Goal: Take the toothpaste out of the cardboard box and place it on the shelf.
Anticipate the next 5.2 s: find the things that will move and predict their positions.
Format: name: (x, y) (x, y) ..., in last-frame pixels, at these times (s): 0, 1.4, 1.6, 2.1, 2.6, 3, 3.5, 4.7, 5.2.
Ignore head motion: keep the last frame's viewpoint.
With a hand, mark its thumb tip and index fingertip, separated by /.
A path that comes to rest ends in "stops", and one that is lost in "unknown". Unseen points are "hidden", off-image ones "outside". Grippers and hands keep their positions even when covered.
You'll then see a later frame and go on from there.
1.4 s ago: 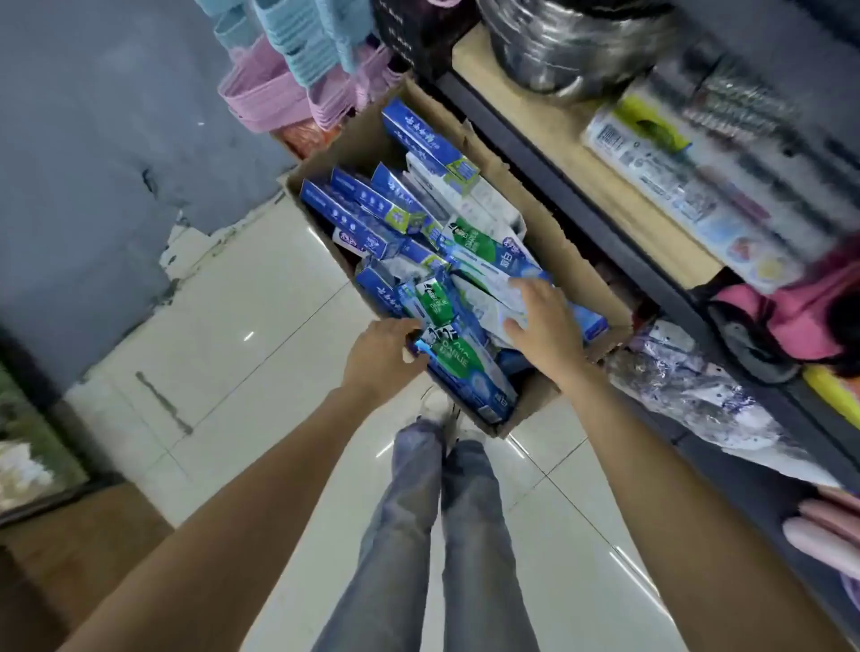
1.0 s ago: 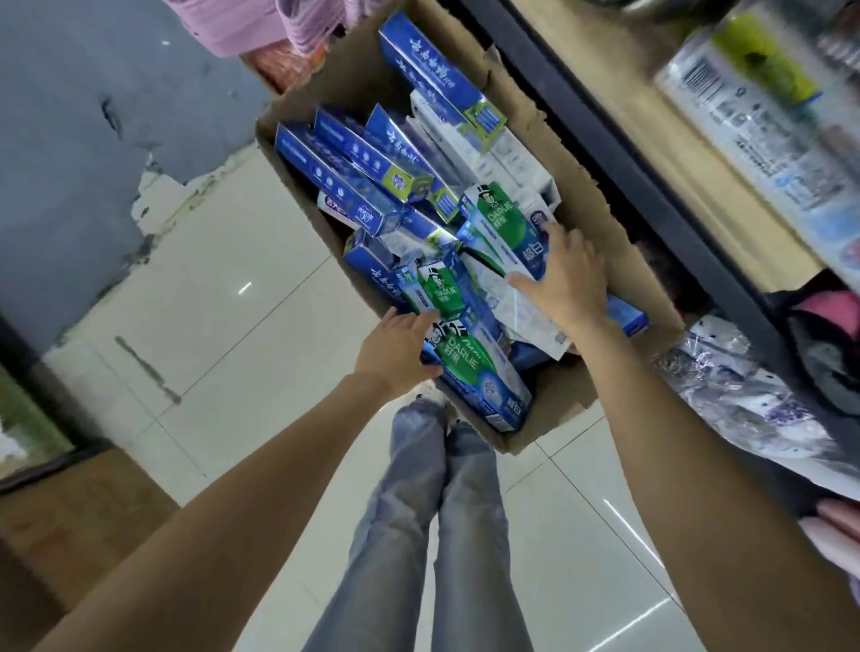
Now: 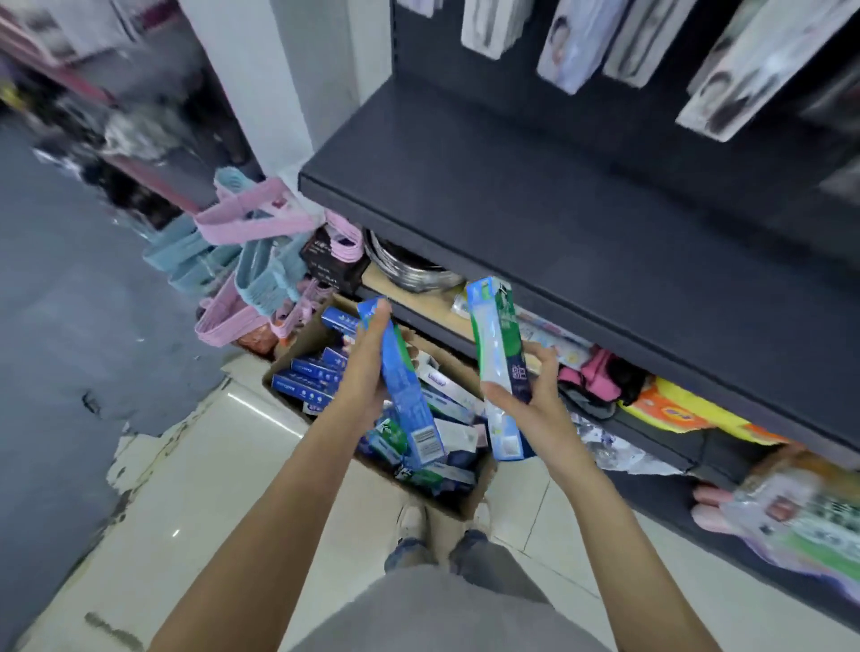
green and blue Darlie toothpaste box: (500, 367) (527, 222) (511, 219) (566, 141) (575, 128) stops
green and blue Darlie toothpaste box: (402, 383) (434, 285) (406, 283) (439, 253) (476, 228) (505, 201) (524, 149) (557, 155) (557, 155)
left hand: (395, 300)/(404, 313) (420, 233)/(403, 242) (399, 232)/(382, 232) (421, 204)/(399, 219) (464, 181)/(446, 200) (479, 182)/(468, 189) (468, 234)/(446, 215) (410, 290)/(414, 290) (353, 413)/(355, 391)
right hand: (481, 386)/(513, 347) (541, 240)/(524, 202) (537, 238)/(512, 206) (593, 168)/(562, 133) (507, 221)/(504, 175) (534, 208)/(516, 170) (549, 163)/(539, 126) (492, 252)/(479, 243) (418, 401)/(416, 383)

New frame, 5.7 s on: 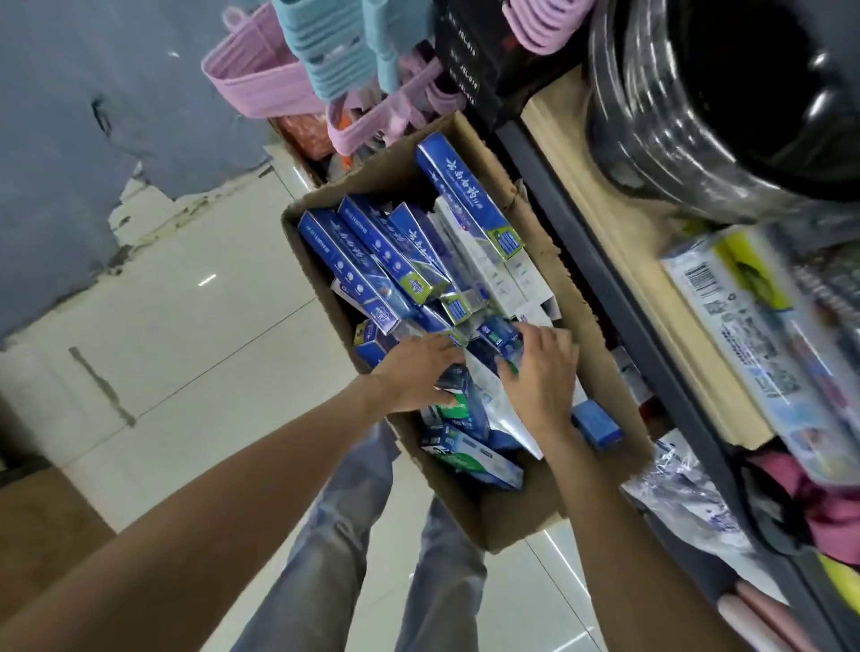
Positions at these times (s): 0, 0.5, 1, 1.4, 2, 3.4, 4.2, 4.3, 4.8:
green and blue Darlie toothpaste box: (505, 341) (654, 341) outside outside outside stops
green and blue Darlie toothpaste box: (461, 399) (391, 291) (499, 327) (749, 284) outside outside stops
green and blue Darlie toothpaste box: (473, 457) (473, 457) (473, 457) (473, 457) (473, 457) (473, 457) (455, 447) (456, 440) (564, 413)
green and blue Darlie toothpaste box: hidden (425, 391) (425, 391) (425, 391) (425, 391) (425, 391) (433, 390) (431, 386) (449, 391)
left hand: (461, 390)/(464, 349) (367, 228)/(352, 215) unknown
right hand: (498, 360)/(517, 329) (726, 368)/(821, 333) unknown

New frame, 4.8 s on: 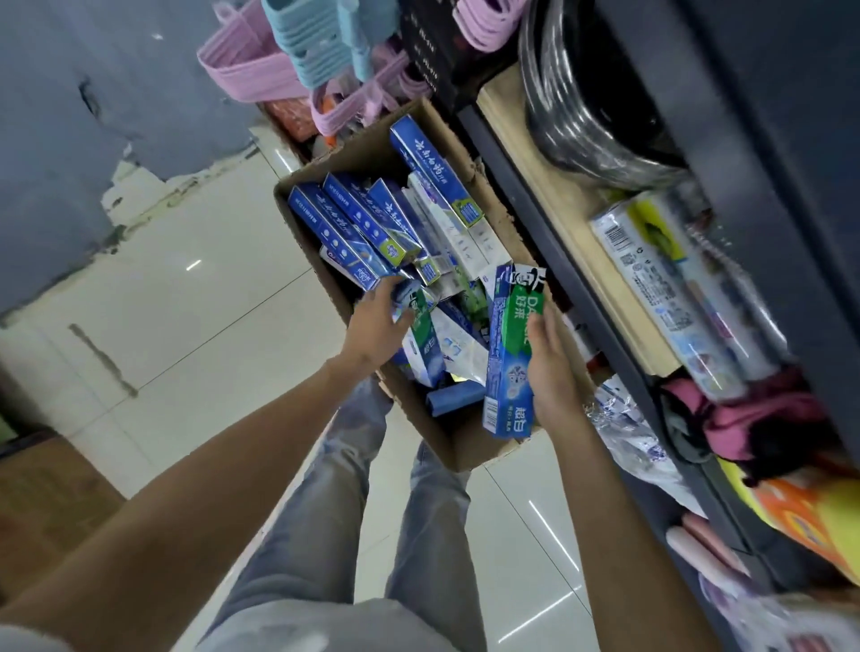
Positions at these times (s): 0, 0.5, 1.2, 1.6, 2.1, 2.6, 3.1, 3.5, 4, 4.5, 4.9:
green and blue Darlie toothpaste box: (513, 350) (588, 353) outside outside stops
green and blue Darlie toothpaste box: (421, 336) (452, 297) (587, 243) (739, 181) (845, 253) outside outside outside stops
white toothpaste box with purple logo: (461, 350) (461, 350) (461, 350) (461, 350) (461, 350) (461, 350) (461, 350) (461, 350) (452, 337) (472, 348) (428, 294)
left hand: (410, 307)/(401, 276) (413, 140)/(458, 162) outside/(655, 22) outside outside (789, 138)/(805, 47) (742, 141)/(791, 63) (355, 263)/(362, 243) (354, 292)/(364, 254) (416, 300)/(409, 260) (426, 281)/(408, 264)
right hand: (533, 311)/(538, 293) (637, 270)/(656, 210) outside (679, 364)/outside outside outside outside (515, 298)/(501, 271) (442, 362)/(458, 319) (457, 363)/(482, 324) (488, 304)/(507, 281)

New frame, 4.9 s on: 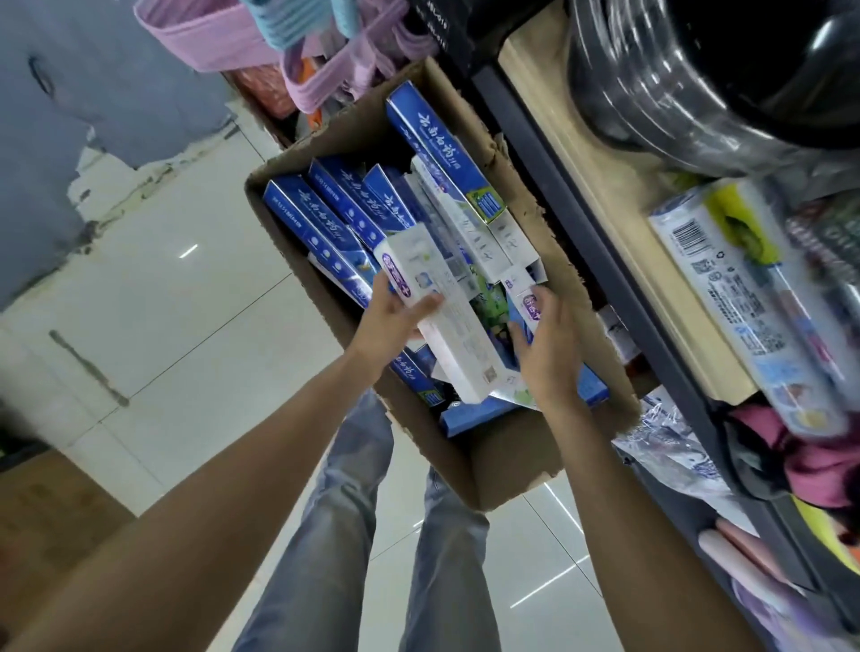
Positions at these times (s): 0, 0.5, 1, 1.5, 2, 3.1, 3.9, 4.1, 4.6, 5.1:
white toothpaste box with purple logo: (441, 313) (404, 312) (352, 362) hidden hidden hidden hidden hidden hidden hidden
white toothpaste box with purple logo: (529, 307) (539, 309) (592, 404) hidden hidden hidden hidden hidden hidden hidden
white toothpaste box with purple logo: (515, 390) (515, 390) (515, 390) (515, 390) (515, 390) (515, 390) (515, 390) (515, 390) (489, 380) (495, 383)
left hand: (438, 297)/(415, 275) (409, 276)/(404, 263) (301, 297)/(279, 126) unknown
right hand: (512, 317)/(535, 289) (550, 304)/(570, 274) (673, 322)/(620, 291) unknown

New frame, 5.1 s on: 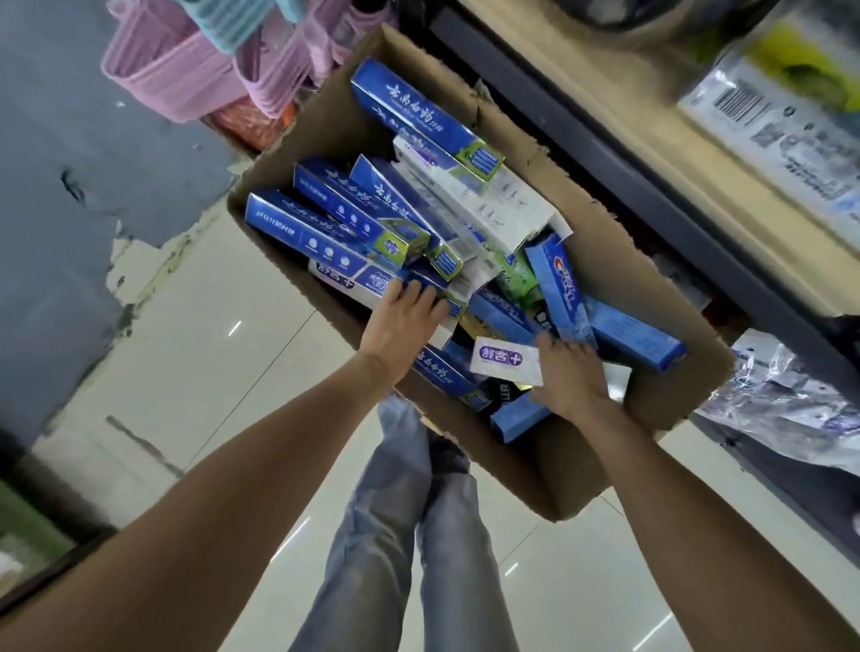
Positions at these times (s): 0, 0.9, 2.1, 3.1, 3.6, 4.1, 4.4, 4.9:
white toothpaste box with purple logo: (544, 370) (777, 300) hidden hidden hidden hidden hidden hidden
white toothpaste box with purple logo: (380, 301) (52, 75) hidden hidden hidden hidden hidden hidden
dark blue Yunnan Baiyao toothpaste box: (322, 245) (322, 245) (322, 245) (322, 245) (322, 245) (322, 245) (345, 271) (334, 266)
dark blue Yunnan Baiyao toothpaste box: (407, 214) (407, 214) (407, 214) (407, 214) (407, 214) (407, 214) (392, 196) (401, 201)

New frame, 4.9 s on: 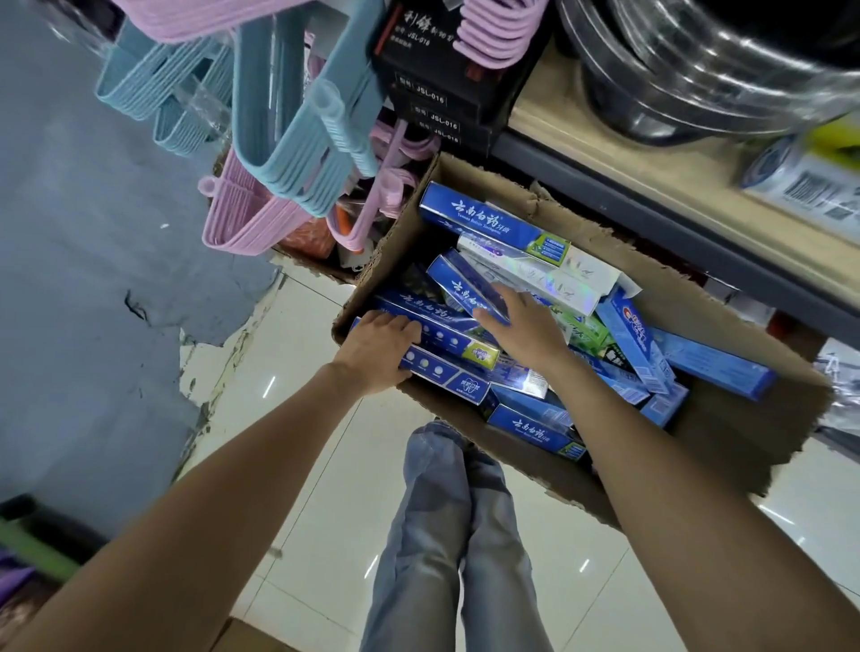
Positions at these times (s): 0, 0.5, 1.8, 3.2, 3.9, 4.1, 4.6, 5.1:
dark blue Yunnan Baiyao toothpaste box: (430, 366) (427, 367) (538, 423) hidden hidden hidden hidden hidden
dark blue Yunnan Baiyao toothpaste box: (473, 290) (469, 289) outside hidden hidden hidden hidden hidden
left hand: (419, 367)/(421, 332) (415, 374)/(419, 329) (553, 380)/(538, 341) unknown

